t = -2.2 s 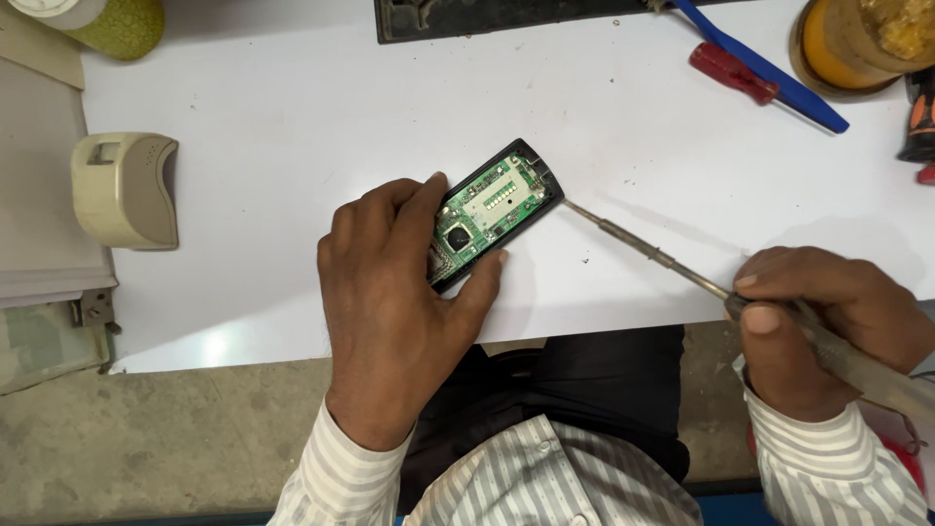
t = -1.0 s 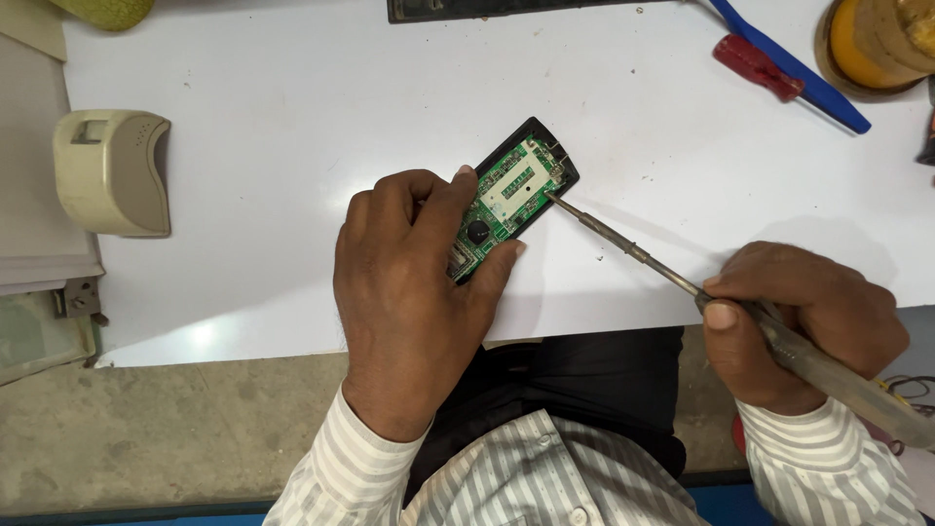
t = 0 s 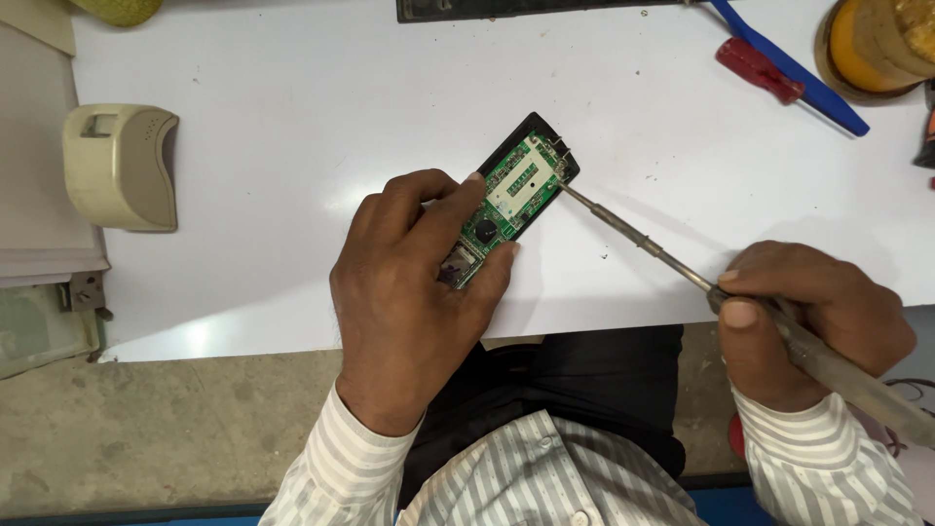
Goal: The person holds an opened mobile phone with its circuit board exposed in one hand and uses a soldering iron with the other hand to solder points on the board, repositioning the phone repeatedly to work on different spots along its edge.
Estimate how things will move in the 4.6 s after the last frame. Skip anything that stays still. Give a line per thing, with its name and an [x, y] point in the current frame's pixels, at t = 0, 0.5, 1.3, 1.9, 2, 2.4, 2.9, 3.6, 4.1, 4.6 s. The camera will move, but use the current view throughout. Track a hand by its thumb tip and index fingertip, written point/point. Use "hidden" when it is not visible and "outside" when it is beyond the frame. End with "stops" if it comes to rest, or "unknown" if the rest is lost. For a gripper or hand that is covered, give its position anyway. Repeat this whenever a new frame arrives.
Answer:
opened black mobile phone with green circuit board: [488, 222] [488, 223] [485, 232] [509, 228] [514, 226] [496, 228] [459, 230] [482, 231] stops
soldering iron with grey handle: [719, 297] [707, 298] [703, 298] [719, 291] [720, 290] [712, 291] [727, 294] [709, 289] [705, 287] [694, 288]
left hand: [501, 252]/[477, 185] [503, 253]/[478, 183] [483, 265]/[460, 198] [500, 254]/[483, 197] [501, 253]/[486, 194] [487, 255]/[475, 205] [458, 260]/[441, 208] [475, 258]/[460, 211] [473, 257]/[458, 211] [474, 256]/[447, 195]
right hand: [714, 285]/[741, 272] [700, 283]/[728, 274] [700, 278]/[722, 271] [728, 281]/[729, 273] [726, 280]/[730, 272] [720, 277]/[753, 269] [748, 287]/[804, 289] [717, 284]/[783, 278] [710, 273]/[760, 280] [704, 276]/[760, 270]

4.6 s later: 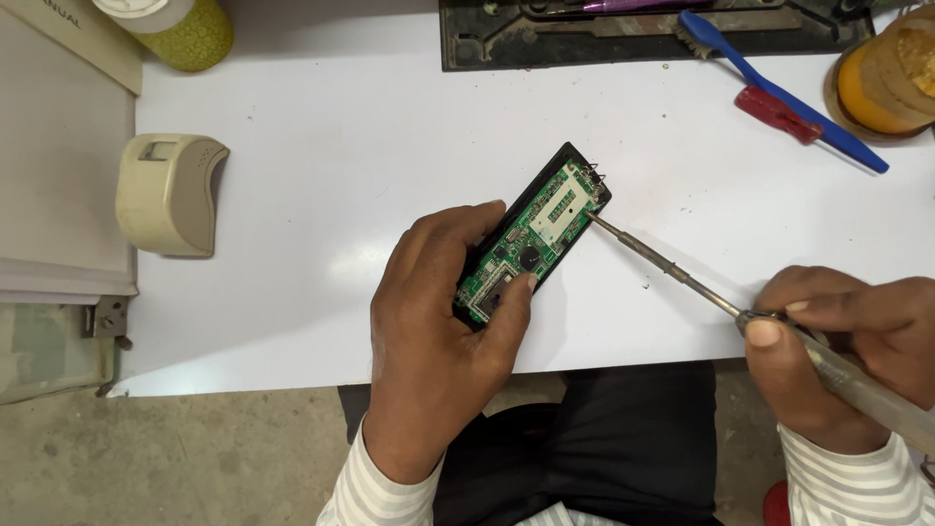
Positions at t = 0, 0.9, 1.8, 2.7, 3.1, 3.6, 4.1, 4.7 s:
opened black mobile phone with green circuit board: [527, 253] [533, 255] [502, 210] [514, 217] [515, 218] [502, 218] [490, 182] [507, 180]
soldering iron with grey handle: [747, 320] [757, 305] [775, 242] [739, 241] [737, 243] [768, 233] [853, 124] [772, 96]
left hand: [519, 279]/[494, 214] [533, 287]/[515, 205] [532, 211]/[518, 145] [523, 203]/[534, 94] [522, 204]/[531, 94] [517, 206]/[551, 100] [506, 179]/[530, 132] [512, 182]/[537, 145]
right hand: [757, 306]/[817, 298] [767, 302]/[834, 280] [759, 237]/[802, 222] [736, 231]/[772, 246] [737, 233]/[764, 257] [799, 261]/[801, 208] [804, 120]/[823, 79] [751, 65]/[771, 44]

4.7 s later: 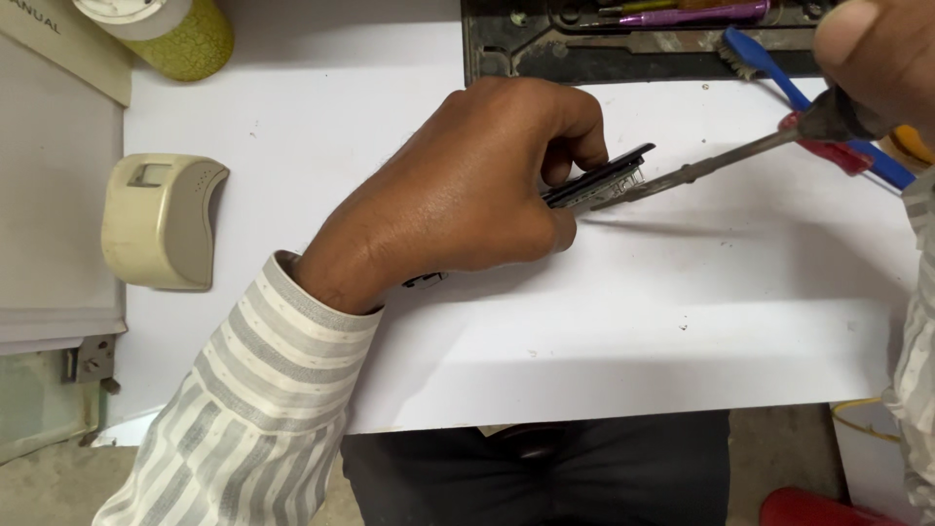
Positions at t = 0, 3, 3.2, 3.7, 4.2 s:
opened black mobile phone with green circuit board: [538, 213] [556, 188] [542, 196] [533, 202] [528, 200]
soldering iron with grey handle: [818, 123] [787, 109] [775, 119] stops
left hand: [544, 217]/[572, 177] [561, 204]/[583, 158] [558, 210]/[584, 165] [550, 212]/[591, 136] [550, 213]/[587, 130]
right hand: [797, 89]/[819, 68] [771, 38]/[823, 55] [792, 54]/[842, 75] [765, 41]/[829, 80] [736, 24]/[798, 80]

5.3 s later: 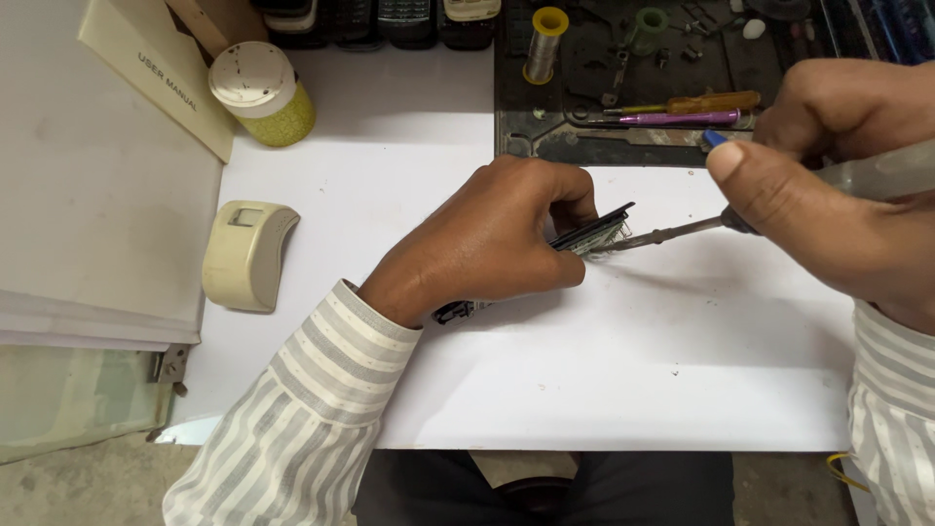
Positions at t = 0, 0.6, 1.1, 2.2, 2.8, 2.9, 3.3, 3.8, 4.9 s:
opened black mobile phone with green circuit board: [541, 260] [540, 259] [538, 261] [512, 258] [516, 256] [521, 253] [517, 256] [532, 275] [532, 274]
soldering iron with grey handle: [739, 218] [730, 224] [724, 222] [772, 328] [791, 337] [806, 340] [763, 341] [737, 341] [722, 343]
left hand: [564, 267]/[571, 236] [567, 269]/[573, 238] [566, 272]/[574, 242] [544, 236]/[552, 171] [548, 263]/[553, 172] [552, 261]/[561, 173] [556, 266]/[555, 179] [577, 289]/[568, 204] [576, 291]/[566, 209]
right hand: [730, 165]/[768, 196] [711, 170]/[758, 204] [690, 161]/[759, 208] [754, 320]/[770, 313] [818, 327]/[805, 319] [837, 331]/[819, 319] [771, 350]/[781, 315] [737, 360]/[749, 323] [721, 366]/[733, 333]

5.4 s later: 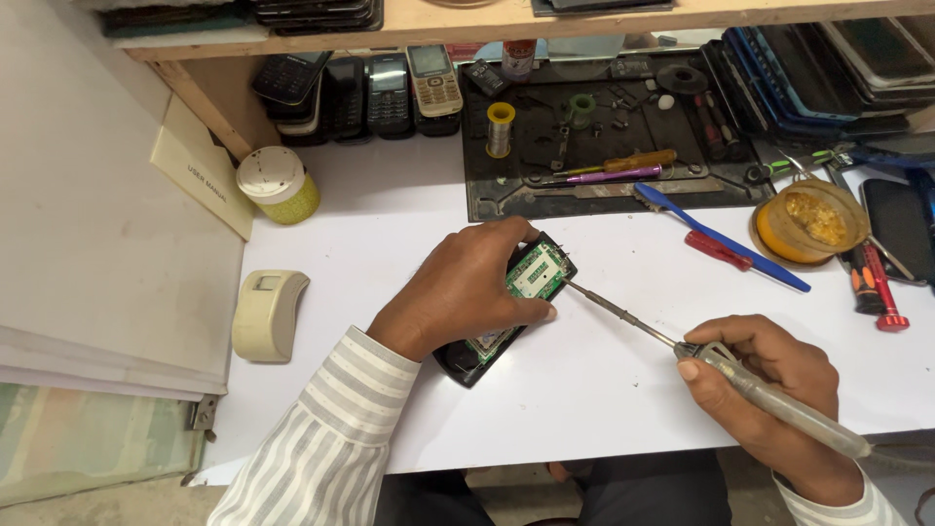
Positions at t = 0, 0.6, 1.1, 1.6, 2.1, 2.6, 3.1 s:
left hand: [545, 319]/[529, 254] [543, 319]/[532, 253] [541, 318]/[531, 251] [531, 286]/[525, 263] stops

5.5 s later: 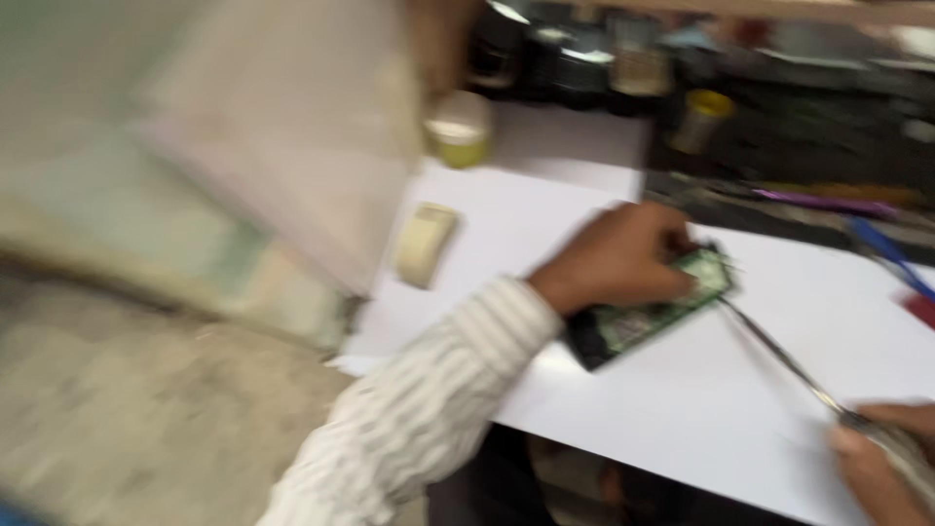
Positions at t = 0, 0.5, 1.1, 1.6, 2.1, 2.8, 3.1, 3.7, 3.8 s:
opened black mobile phone with green circuit board: [650, 304] [642, 316] [642, 317] [639, 318] [638, 319] [638, 320] [642, 327] [633, 320] [632, 320]
soldering iron with grey handle: [855, 422] [859, 448] [837, 447] [850, 450] [847, 446] [848, 446] [843, 448] outside outside
left hand: [681, 289]/[679, 253] [680, 298]/[670, 275] [678, 304]/[668, 281] [677, 302]/[669, 277] [678, 304]/[667, 279] [675, 305]/[677, 271] [675, 309]/[688, 268] [677, 315]/[699, 276] [680, 318]/[701, 281]
right hand: [825, 442]/[848, 422] [862, 473]/[896, 458] [830, 465]/[858, 444] [845, 463]/[878, 441] [843, 462]/[870, 439] [846, 466]/[873, 436] [841, 472]/[865, 445] outside outside

